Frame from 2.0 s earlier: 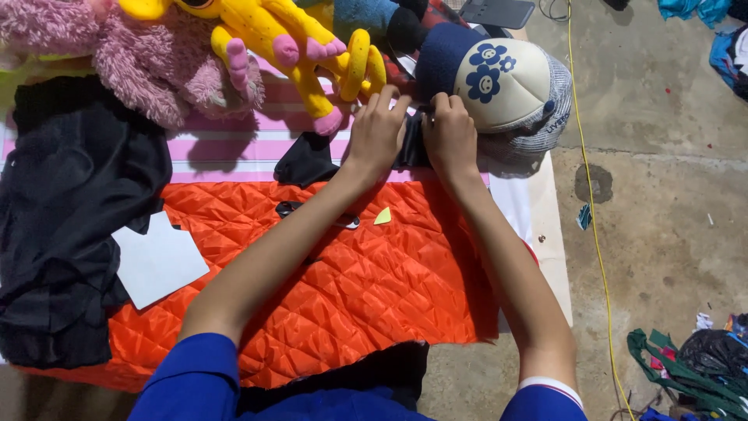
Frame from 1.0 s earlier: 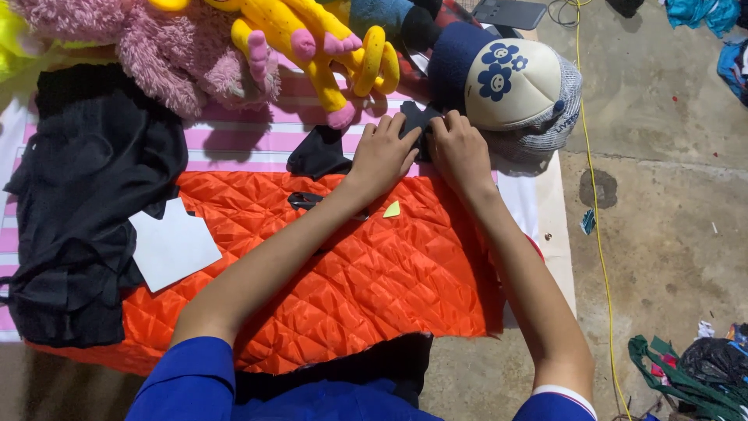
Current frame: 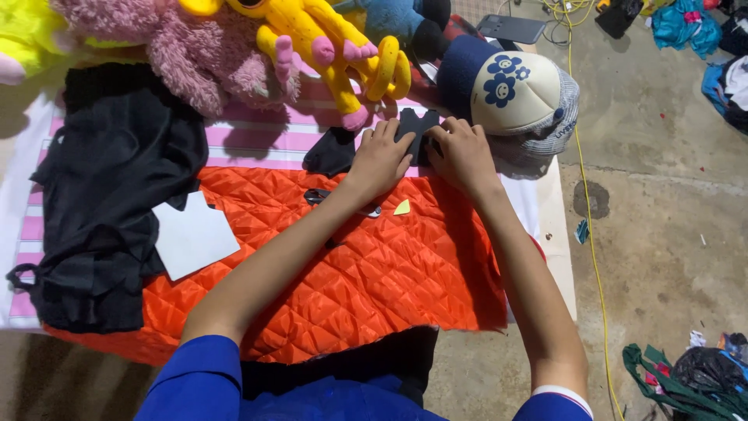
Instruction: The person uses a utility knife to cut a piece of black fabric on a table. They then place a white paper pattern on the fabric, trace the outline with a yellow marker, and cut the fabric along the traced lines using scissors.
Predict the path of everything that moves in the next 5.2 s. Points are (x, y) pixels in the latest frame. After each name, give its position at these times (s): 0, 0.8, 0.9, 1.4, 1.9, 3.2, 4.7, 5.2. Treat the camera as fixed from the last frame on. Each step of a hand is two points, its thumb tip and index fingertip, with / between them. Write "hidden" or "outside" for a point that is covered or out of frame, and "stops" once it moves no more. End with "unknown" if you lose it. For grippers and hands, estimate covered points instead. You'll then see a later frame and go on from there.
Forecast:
ragged black fabric piece: (330, 153) (314, 150) (314, 149) (311, 154) (302, 163) (318, 224) (276, 309) (305, 249)
left hand: (410, 154)/(414, 135) (302, 150)/(305, 153) (294, 144)/(300, 148) (280, 139)/(292, 143) (285, 128)/(293, 131) (310, 249)/(305, 247) (312, 240)/(315, 205) (315, 183)/(320, 172)
right hand: (429, 149)/(430, 136) (323, 155)/(322, 155) (330, 151)/(328, 154) (337, 149)/(331, 152) (312, 161)/(319, 148) (360, 249)/(348, 236) (351, 230)/(357, 218) (350, 197)/(354, 180)

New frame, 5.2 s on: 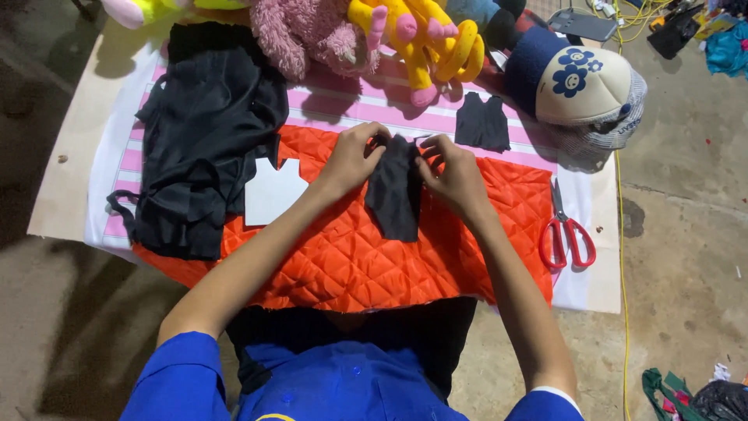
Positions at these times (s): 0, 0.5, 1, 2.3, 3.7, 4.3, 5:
ragged black fabric piece: (395, 189) (411, 181) (400, 172) stops
white paper vest pattern: (273, 193) (273, 193) (273, 193) (254, 186) (407, 169) stops
metal thread snips: hidden (445, 169) (454, 155) (452, 141) stops
left hand: (383, 147)/(391, 137) (406, 214)/(406, 186) (411, 217)/(411, 184) (324, 185)/(321, 173) (386, 149)/(394, 139) (399, 182)/(398, 144) (396, 188)/(396, 153)
right hand: (418, 162)/(423, 146) (440, 179)/(439, 147) (474, 171)/(473, 155) (352, 183)/(359, 171) (427, 164)/(431, 154) (425, 176)/(424, 169) (416, 183)/(419, 172)

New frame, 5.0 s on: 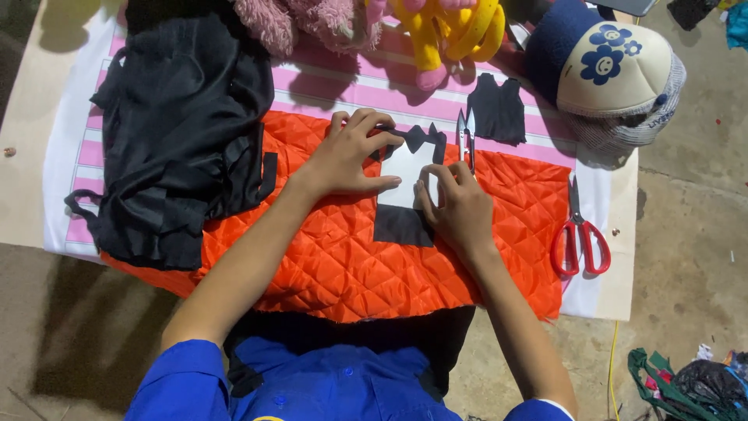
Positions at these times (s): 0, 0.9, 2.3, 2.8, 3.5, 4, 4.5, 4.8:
ragged black fabric piece: (406, 216) (406, 216) (399, 165) (398, 212) (401, 272) (385, 210) (394, 179) (393, 172)
white paper vest pattern: (407, 174) (410, 173) (450, 178) (446, 237) (446, 237) (446, 237) (446, 237) (438, 222)
left hand: (399, 188)/(399, 146) (399, 193)/(403, 140) (360, 169)/(374, 163) (375, 179)/(396, 191) (398, 215)/(414, 175) (394, 140)/(401, 128) (399, 189)/(401, 166) (409, 213)/(406, 164)
right hand: (421, 183)/(425, 171) (432, 186)/(430, 174) (448, 209)/(461, 186) (411, 166)/(412, 167) (427, 205)/(424, 197) (423, 149)/(425, 138) (417, 122)/(417, 112) (429, 169)/(442, 141)

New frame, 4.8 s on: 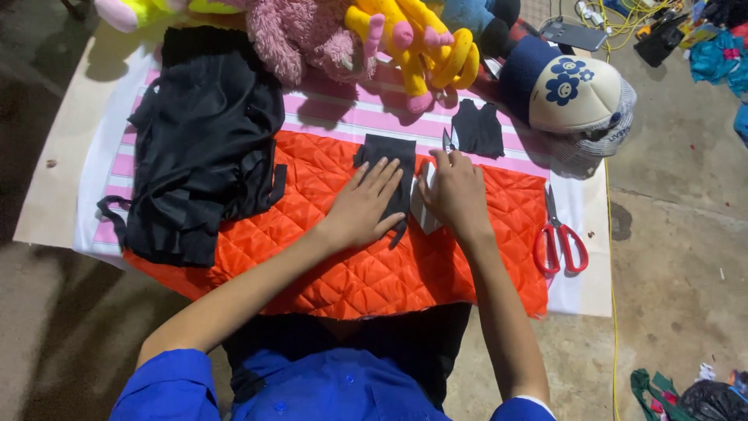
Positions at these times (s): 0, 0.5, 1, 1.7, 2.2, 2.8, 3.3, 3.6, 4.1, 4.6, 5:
ragged black fabric piece: (389, 178) (388, 154) stops
white paper vest pattern: (425, 201) (449, 198) (394, 190) (381, 191) (383, 191) (384, 192) (386, 195) (389, 196) stops
metal thread snips: (449, 141) (449, 141) (449, 141) (449, 141) (449, 141) (449, 141) (449, 141) (449, 141) (451, 149) (453, 162) (452, 160)
left hand: (404, 216)/(400, 174) (412, 222)/(407, 177) (380, 204)/(389, 153) (389, 241)/(394, 169) (386, 243)/(393, 171) (385, 245)/(393, 173) (387, 221)/(393, 194) (384, 221)/(391, 195) (385, 224)/(393, 196) (384, 222)/(392, 196) (385, 214)/(390, 197)
right hand: (421, 179)/(431, 154) (456, 167)/(457, 151) (417, 167)/(420, 156) (394, 220)/(389, 199) (401, 220)/(395, 199) (400, 225)/(390, 202) (400, 222)/(397, 197) (418, 206)/(408, 190) (450, 178)/(456, 161) (456, 183)/(464, 173) (462, 192)/(460, 187)

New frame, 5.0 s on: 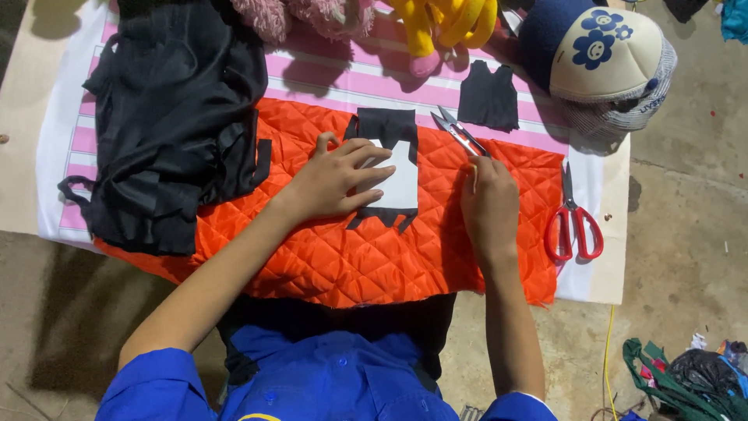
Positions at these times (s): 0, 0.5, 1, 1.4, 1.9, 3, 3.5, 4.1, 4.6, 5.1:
yellow tailor's chalk: (475, 173) (364, 207) (353, 208) (361, 208) (412, 211) (414, 170) (412, 158) (408, 149) (409, 124) (391, 135)
right hand: (469, 171)/(467, 165) (375, 213)/(368, 207) (366, 209)/(368, 212) (376, 212)/(379, 214) (428, 217)/(427, 213) (416, 180)/(418, 172) (419, 169)/(418, 160) (412, 155)/(414, 152) (411, 129)/(415, 125) (406, 138)/(399, 131)

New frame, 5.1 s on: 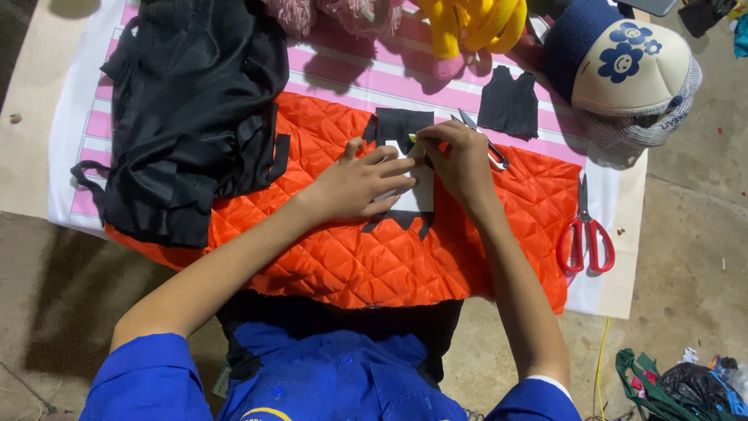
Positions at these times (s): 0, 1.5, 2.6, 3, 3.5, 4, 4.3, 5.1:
yellow tailor's chalk: (413, 138) (411, 155) (393, 133) (388, 138) hidden hidden hidden (353, 161)
left hand: (397, 200)/(403, 188) (399, 200)/(403, 183) (393, 206)/(409, 187) (393, 203)/(400, 201) (397, 210)/(400, 214) (393, 220)/(393, 226) (393, 220)/(395, 223) (402, 214)/(402, 210)
right hand: (425, 141)/(419, 133) (417, 152)/(411, 149) (405, 134)/(398, 127) (401, 139)/(394, 132) (391, 141)/(381, 135) (401, 146)/(383, 146) (403, 149)/(388, 152) (363, 164)/(355, 160)

